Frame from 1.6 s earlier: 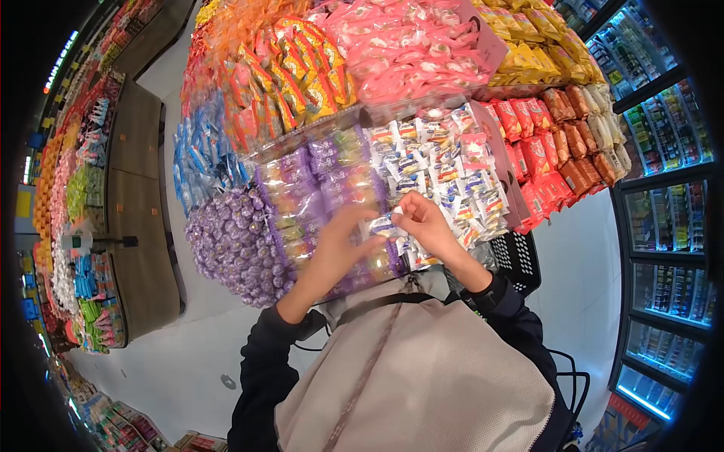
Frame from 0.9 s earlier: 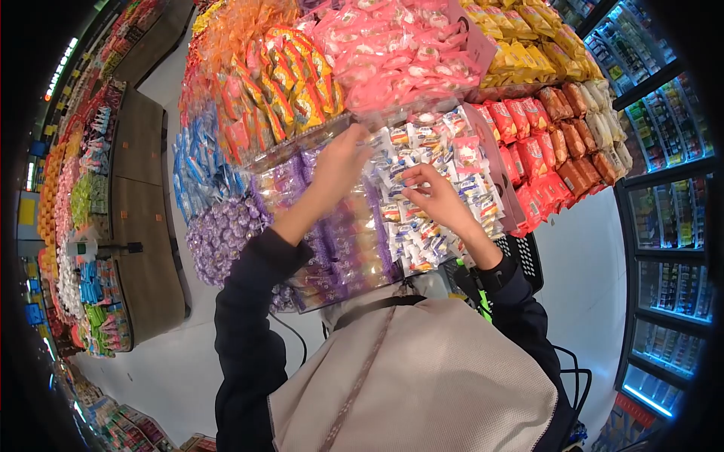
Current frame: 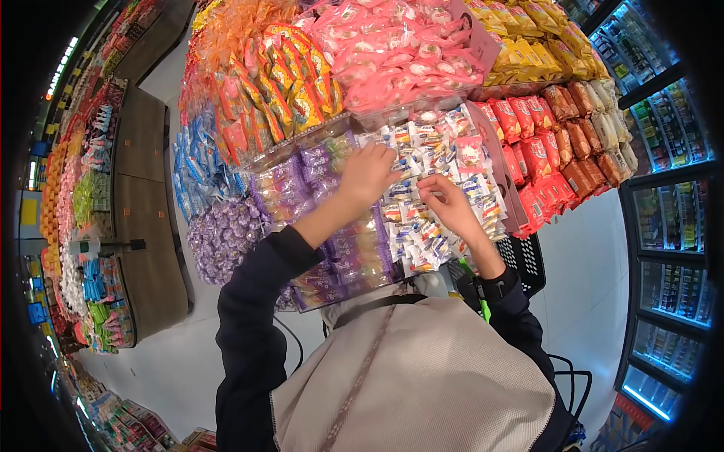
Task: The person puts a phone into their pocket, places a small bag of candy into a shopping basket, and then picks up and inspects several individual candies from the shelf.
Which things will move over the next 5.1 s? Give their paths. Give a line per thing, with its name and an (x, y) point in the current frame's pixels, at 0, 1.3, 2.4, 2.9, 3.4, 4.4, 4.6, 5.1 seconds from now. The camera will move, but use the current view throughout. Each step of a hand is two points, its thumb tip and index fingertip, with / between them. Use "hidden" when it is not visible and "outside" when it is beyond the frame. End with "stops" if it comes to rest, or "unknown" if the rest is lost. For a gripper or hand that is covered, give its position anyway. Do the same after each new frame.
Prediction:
white and blue candy packet: (425, 189) (393, 201) (392, 219) hidden hidden hidden hidden hidden
white and red candy packet: hidden hidden hidden hidden hidden (452, 143) (441, 232) (429, 277)
left hand: (395, 174)/(392, 158) (378, 207)/(373, 194) (390, 233)/(390, 211) (387, 177)/(387, 161) (382, 179)/(384, 166) (441, 152)/(441, 145) (431, 208)/(437, 210) (425, 251)/(432, 256)
right hand: (421, 194)/(419, 188) (404, 202)/(402, 187) (403, 218)/(402, 206) (450, 189)/(445, 180) (453, 188)/(447, 182) (478, 211)/(473, 204) (471, 209)/(465, 203) (468, 235)/(442, 230)

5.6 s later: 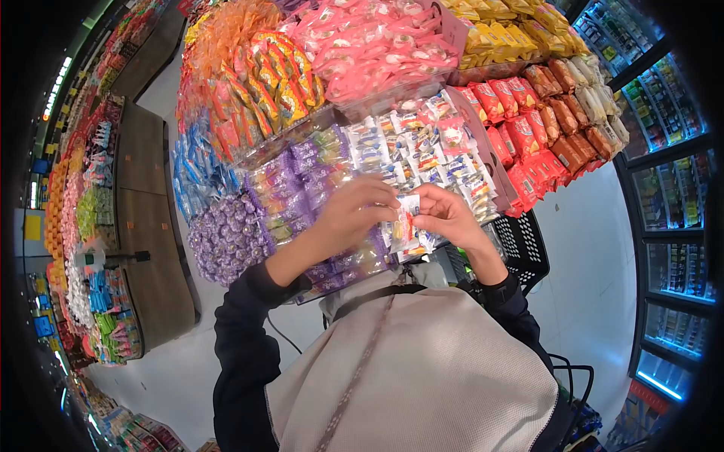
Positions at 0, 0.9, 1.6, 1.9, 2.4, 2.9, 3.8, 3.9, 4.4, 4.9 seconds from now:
white and red candy packet: (406, 223) (401, 183) (399, 165) (395, 174) (389, 182) (385, 188) (372, 237) (376, 241) hidden hidden
left hand: (382, 217)/(394, 216) (377, 193)/(383, 181) (374, 178)/(378, 161) (373, 174)/(369, 171) (373, 177)/(370, 173) (369, 186)/(366, 178) (356, 250)/(363, 227) (359, 252)/(368, 230) (393, 153)/(390, 135) (420, 136)/(420, 111)
right hand: (414, 218)/(405, 200) (411, 186)/(399, 165) (405, 155)/(394, 146) (410, 148)/(399, 151) (407, 167)/(403, 169) (402, 174)/(398, 173) (388, 226)/(386, 223) (390, 230)/(388, 227) (456, 216)/(450, 209) (485, 208)/(478, 204)

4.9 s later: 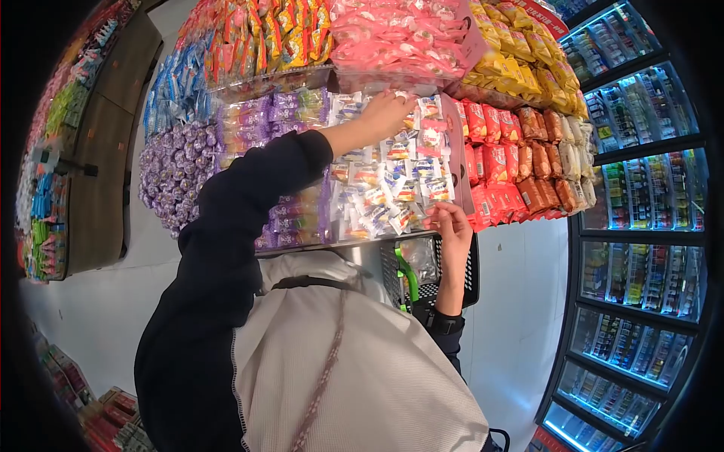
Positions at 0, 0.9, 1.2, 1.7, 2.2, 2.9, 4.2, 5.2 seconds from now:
white and blue candy packet: hidden hidden (364, 147) (406, 142) (392, 165) (362, 173) (356, 195) hidden
left hand: (401, 126)/(411, 103) (335, 131)/(347, 113) (335, 134)/(343, 113) (331, 135)/(342, 121) (347, 152)/(345, 135) (342, 170)/(344, 168) (339, 207)/(348, 182) (345, 166)/(350, 147)
right hand: (443, 210)/(437, 204) (374, 157)/(378, 143) (367, 151)/(374, 142) (420, 146)/(420, 147) (409, 159)/(411, 158) (382, 170)/(383, 165) (366, 195)/(376, 197) (397, 180)/(391, 182)

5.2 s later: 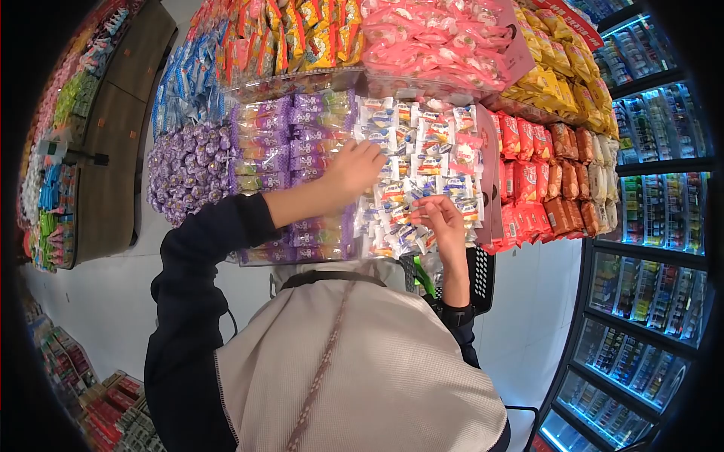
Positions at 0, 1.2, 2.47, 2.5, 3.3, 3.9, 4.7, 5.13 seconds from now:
white and brown candy packet: hidden hidden (416, 211) (414, 211) (393, 218) (384, 230) hidden hidden
left hand: (374, 181)/(380, 161) (373, 159)/(384, 145) (401, 221)/(415, 198) (400, 223)/(415, 201) (373, 223)/(379, 208) (366, 245)/(374, 221) (371, 202)/(379, 185) (395, 231)/(393, 207)
right hand: (429, 203)/(423, 203) (422, 201)/(414, 201) (426, 207)/(423, 199) (423, 208)/(421, 200) (406, 220)/(413, 214) (396, 229)/(400, 221) (435, 212)/(431, 207) (443, 209)/(439, 204)

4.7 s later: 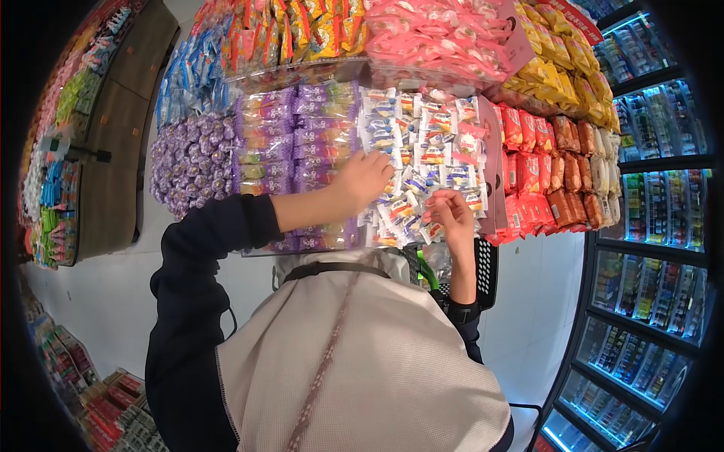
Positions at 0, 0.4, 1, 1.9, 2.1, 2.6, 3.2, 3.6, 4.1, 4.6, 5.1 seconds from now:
white and orange candy packet: (400, 210) (406, 211) (422, 195) (395, 205) (393, 206) (397, 197) (383, 198) hidden hidden hidden hidden
white and orange candy packet: hidden hidden hidden hidden hidden hidden (445, 198) (443, 202) (423, 199) (380, 206) (379, 204)
left hand: (375, 190)/(382, 173) (399, 219)/(397, 195) (411, 210)/(417, 183) (379, 196)/(387, 190) (376, 197)/(385, 190) (380, 188)/(386, 183) (366, 213)/(378, 209) (371, 207)/(381, 198) (373, 204)/(385, 193) (340, 177)/(343, 160) (380, 142)/(386, 128)
right hand: (439, 200)/(435, 195) (446, 197)/(442, 192) (436, 199)/(432, 187) (412, 202)/(413, 200) (410, 202)/(412, 200) (414, 194)/(415, 188) (462, 193)/(465, 189) (461, 198)/(464, 193) (440, 197)/(442, 188) (395, 198)/(401, 186) (427, 198)/(429, 190)

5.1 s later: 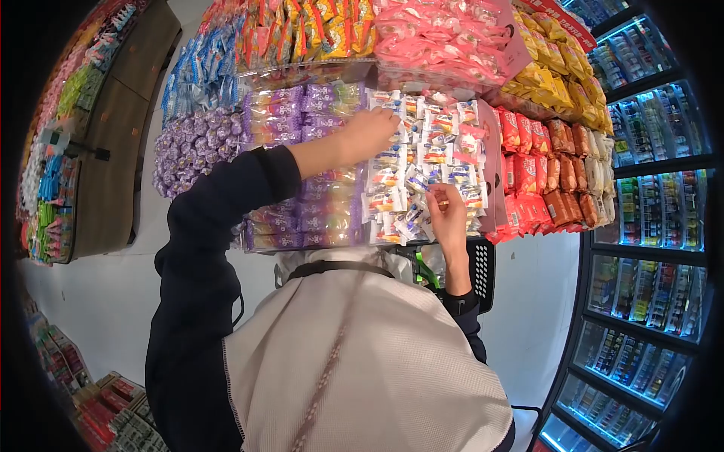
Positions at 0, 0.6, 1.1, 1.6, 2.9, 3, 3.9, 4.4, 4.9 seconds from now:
white and blue candy packet: hidden (415, 217) (415, 217) (415, 218) (424, 218) (425, 220) (419, 206) (383, 230) (380, 233)
left hand: (386, 140)/(392, 127) (390, 158)/(400, 144) (376, 211)/(393, 195) (379, 218)/(398, 209) (375, 215)/(386, 199) (381, 217)/(389, 196) (400, 205)/(399, 201) (361, 192)/(364, 185) (362, 193)/(364, 185)
right hand: (430, 194)/(433, 187) (449, 199)/(450, 193) (448, 204)/(447, 199) (429, 218)/(436, 206) (417, 227)/(430, 214) (429, 221)/(434, 217) (428, 209)/(434, 198) (393, 232)/(398, 218) (421, 205)/(431, 190)

